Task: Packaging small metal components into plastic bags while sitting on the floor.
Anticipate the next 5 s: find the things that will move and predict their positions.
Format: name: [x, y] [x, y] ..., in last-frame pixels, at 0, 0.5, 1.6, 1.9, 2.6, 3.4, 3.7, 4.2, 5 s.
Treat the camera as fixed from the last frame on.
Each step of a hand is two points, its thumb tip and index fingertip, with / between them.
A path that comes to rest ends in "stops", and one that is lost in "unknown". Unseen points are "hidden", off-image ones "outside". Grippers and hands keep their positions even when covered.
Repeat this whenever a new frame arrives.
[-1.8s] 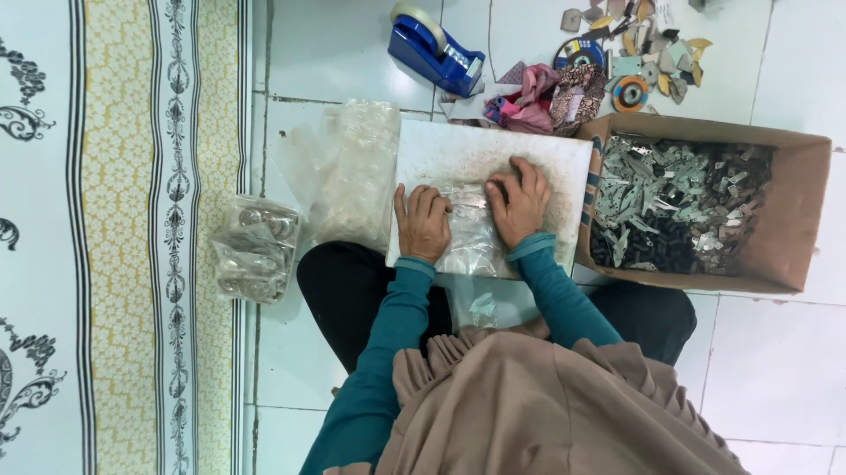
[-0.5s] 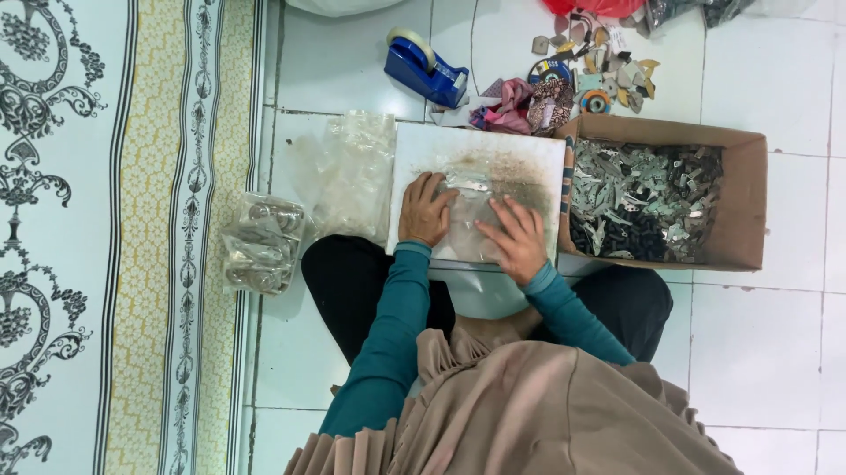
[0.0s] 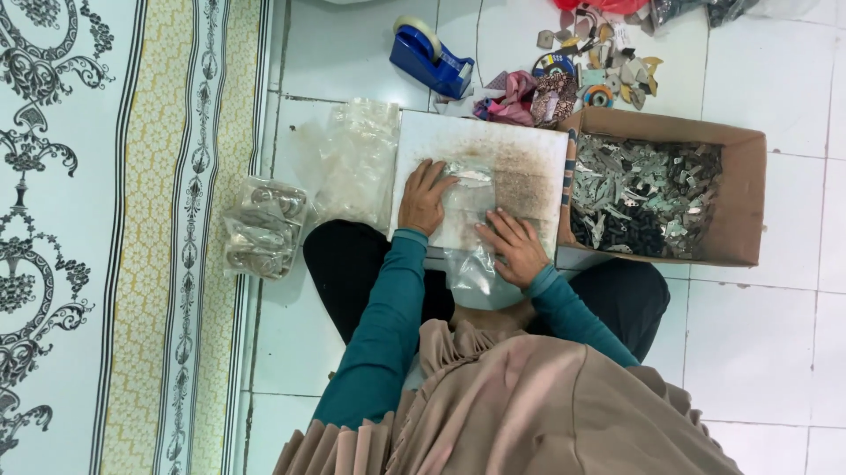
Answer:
clear plastic bag of small metal parts: [469, 218] [479, 189] [468, 199] stops
left hand: [436, 188]/[458, 182] [459, 208]/[470, 188] [446, 215]/[441, 221] [441, 222]/[436, 227] [482, 245]/[470, 201] [470, 254]/[466, 213] [461, 247]/[464, 216] [464, 241]/[458, 225] [459, 230]/[453, 221]
right hand: [489, 259]/[475, 228] [509, 192]/[505, 183] [491, 215]/[504, 188] [488, 225]/[488, 205] [489, 221]/[486, 202] [462, 247]/[472, 210] [462, 248]/[472, 210] [466, 242]/[474, 215] [479, 227]/[483, 220]

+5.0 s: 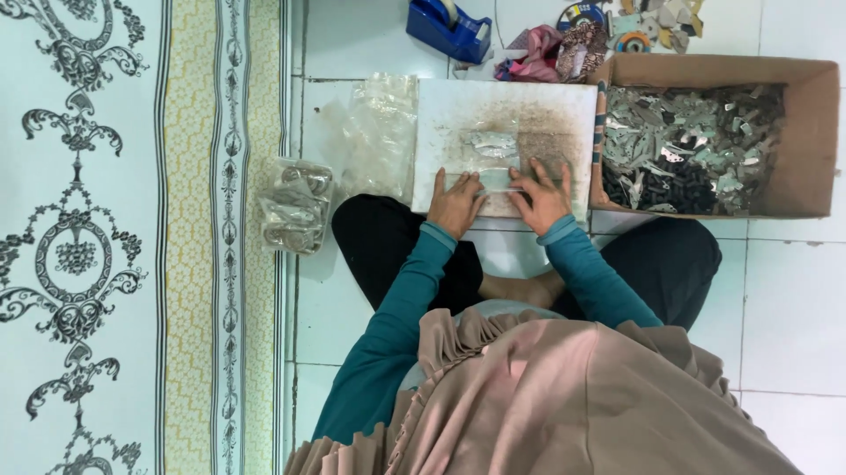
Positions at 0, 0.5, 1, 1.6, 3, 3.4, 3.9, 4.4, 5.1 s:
clear plastic bag of small metal parts: [493, 162] [492, 159] [492, 157] [491, 159] [492, 149] [490, 143] [494, 139] stops
left hand: [485, 196]/[478, 189] [481, 177]/[474, 179] [479, 171]/[475, 168] [474, 167]/[478, 166] [477, 168]/[469, 160] [467, 148]/[461, 157] [496, 163]/[494, 138] [506, 167]/[498, 132] [505, 166]/[498, 129]
right hand: [507, 192]/[510, 185] [512, 175]/[521, 177] [513, 170]/[520, 170] [512, 169]/[509, 164] [512, 162]/[516, 160] [511, 142]/[522, 149] [510, 134]/[522, 145] [506, 128]/[524, 143] [514, 70]/[521, 68]

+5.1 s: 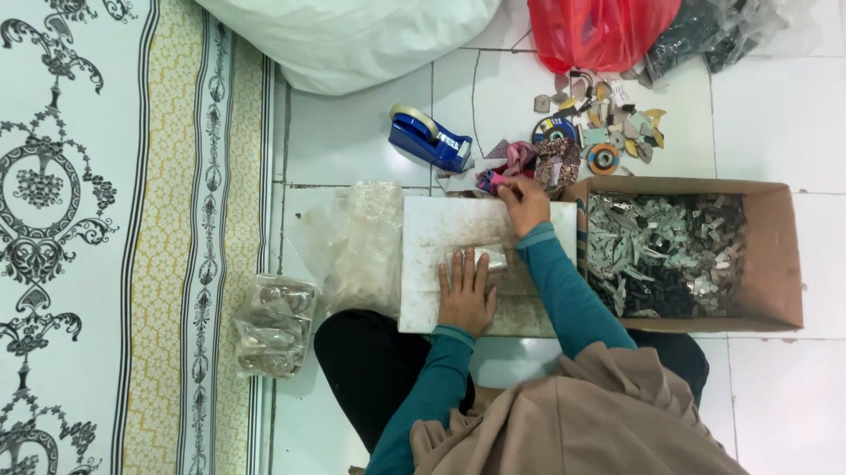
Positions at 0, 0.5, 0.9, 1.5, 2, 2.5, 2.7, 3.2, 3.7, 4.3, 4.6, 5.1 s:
right hand: [498, 186]/[504, 183] [460, 139]/[459, 138] [458, 144]/[459, 144] [466, 148]/[467, 149] [468, 156]/[475, 160] [468, 153]/[468, 154] [477, 166]/[479, 168] [494, 174]/[494, 173] [477, 258]/[479, 251] [479, 245]/[499, 228] [480, 238]/[499, 220] [499, 249]/[507, 235]

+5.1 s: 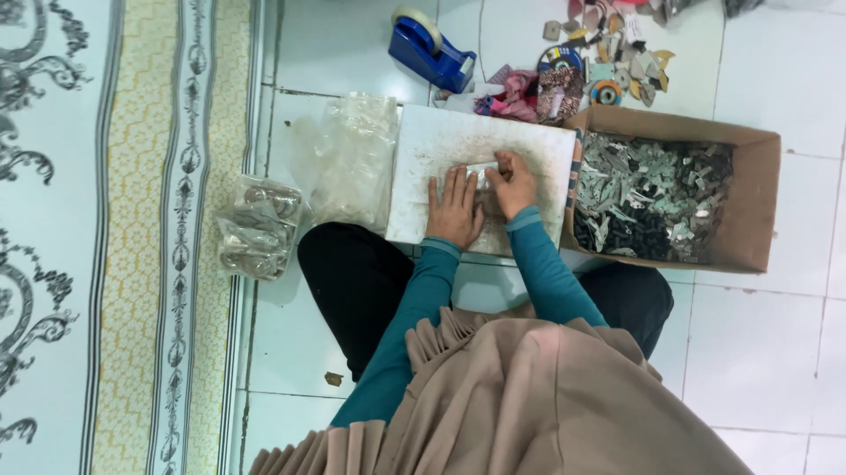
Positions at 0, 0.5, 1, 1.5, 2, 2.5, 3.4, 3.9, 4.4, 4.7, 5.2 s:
clear plastic bag of small metal parts: [478, 177] [480, 213] [386, 246] [312, 245] [252, 221] [259, 219] [252, 236] stops
red and pink cloth rag: [514, 95] [514, 95] [514, 95] [514, 95] [514, 95] [514, 95] [514, 95] [516, 87] [531, 98] [509, 163] [472, 231]
left hand: [480, 202]/[477, 171] [477, 219]/[478, 196] [391, 225]/[394, 226] [310, 232]/[306, 230] [245, 232]/[216, 218] [278, 220]/[245, 207] [479, 169]/[476, 158] [509, 111]/[509, 102] [499, 156]/[505, 148] [470, 203]/[487, 201] [463, 219]/[468, 216]
right hand: [488, 166]/[497, 153] [494, 207]/[501, 181] [403, 242]/[404, 218] [333, 238]/[324, 225] [290, 223]/[273, 208] [303, 222]/[284, 205] [511, 136]/[508, 121] [524, 91]/[520, 80] [543, 112]/[543, 104] [488, 272]/[486, 264] [513, 309]/[505, 290]

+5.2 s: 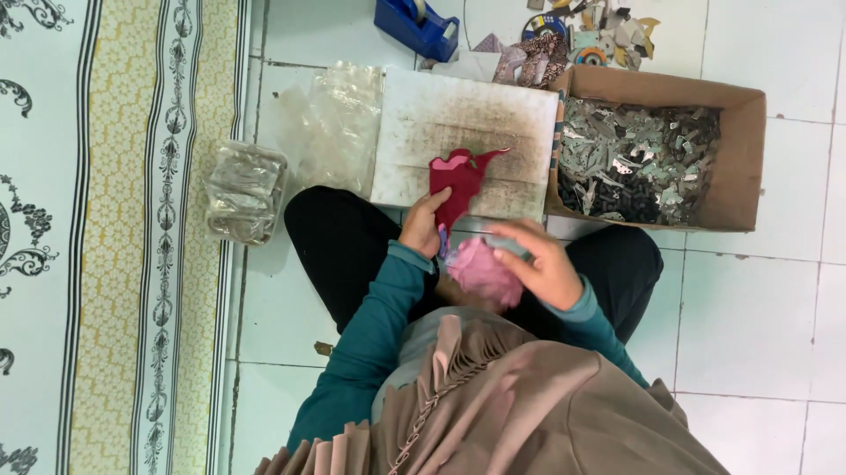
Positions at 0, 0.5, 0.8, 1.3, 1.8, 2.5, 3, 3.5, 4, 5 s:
red and pink cloth rag: [457, 198] [470, 192] [476, 196] [476, 186] [458, 205] [472, 183] [465, 182] [452, 188] [520, 220] [469, 194]
left hand: [448, 184]/[454, 183] [469, 197]/[484, 189] [468, 193]/[477, 184] [465, 198]/[476, 187] [433, 177]/[448, 180] [454, 188]/[467, 185] [454, 184]/[465, 181] [444, 175]/[451, 184] [515, 214]/[527, 212] [446, 177]/[455, 170]
right hand: [492, 258]/[483, 240] [469, 249]/[473, 190] [461, 274]/[461, 211] [512, 243]/[480, 193] [501, 230]/[455, 213] [524, 235]/[472, 195] [550, 223]/[493, 184] [551, 222]/[468, 221] [512, 225]/[499, 284] [453, 260]/[450, 247]

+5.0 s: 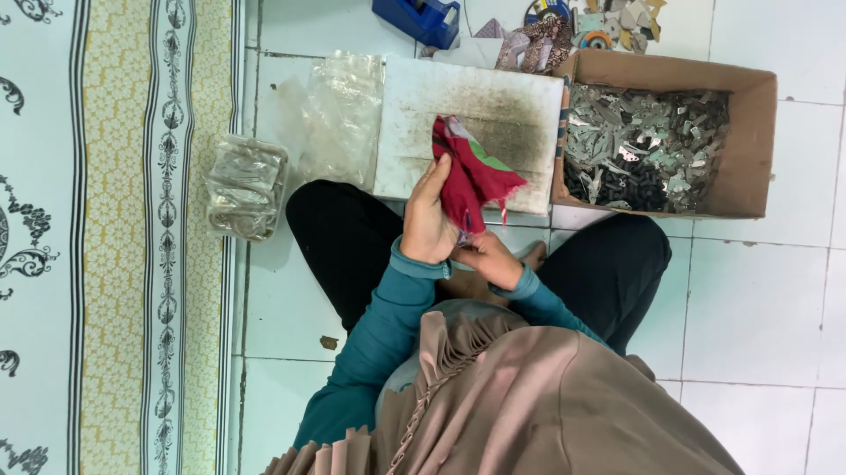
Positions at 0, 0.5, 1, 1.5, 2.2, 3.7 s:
red and pink cloth rag: [467, 181] [481, 168] [470, 191] [501, 160] [489, 193] [516, 176]
left hand: [441, 164]/[451, 156] [470, 180]/[491, 168] [477, 184]/[485, 199] [497, 198]/[498, 176] [536, 208]/[499, 176] [411, 149]/[468, 124]
right hand: [452, 249]/[448, 236] [471, 205]/[463, 168] [478, 174]/[480, 193] [550, 142]/[525, 126] [494, 152]/[498, 185] [520, 167]/[547, 124]

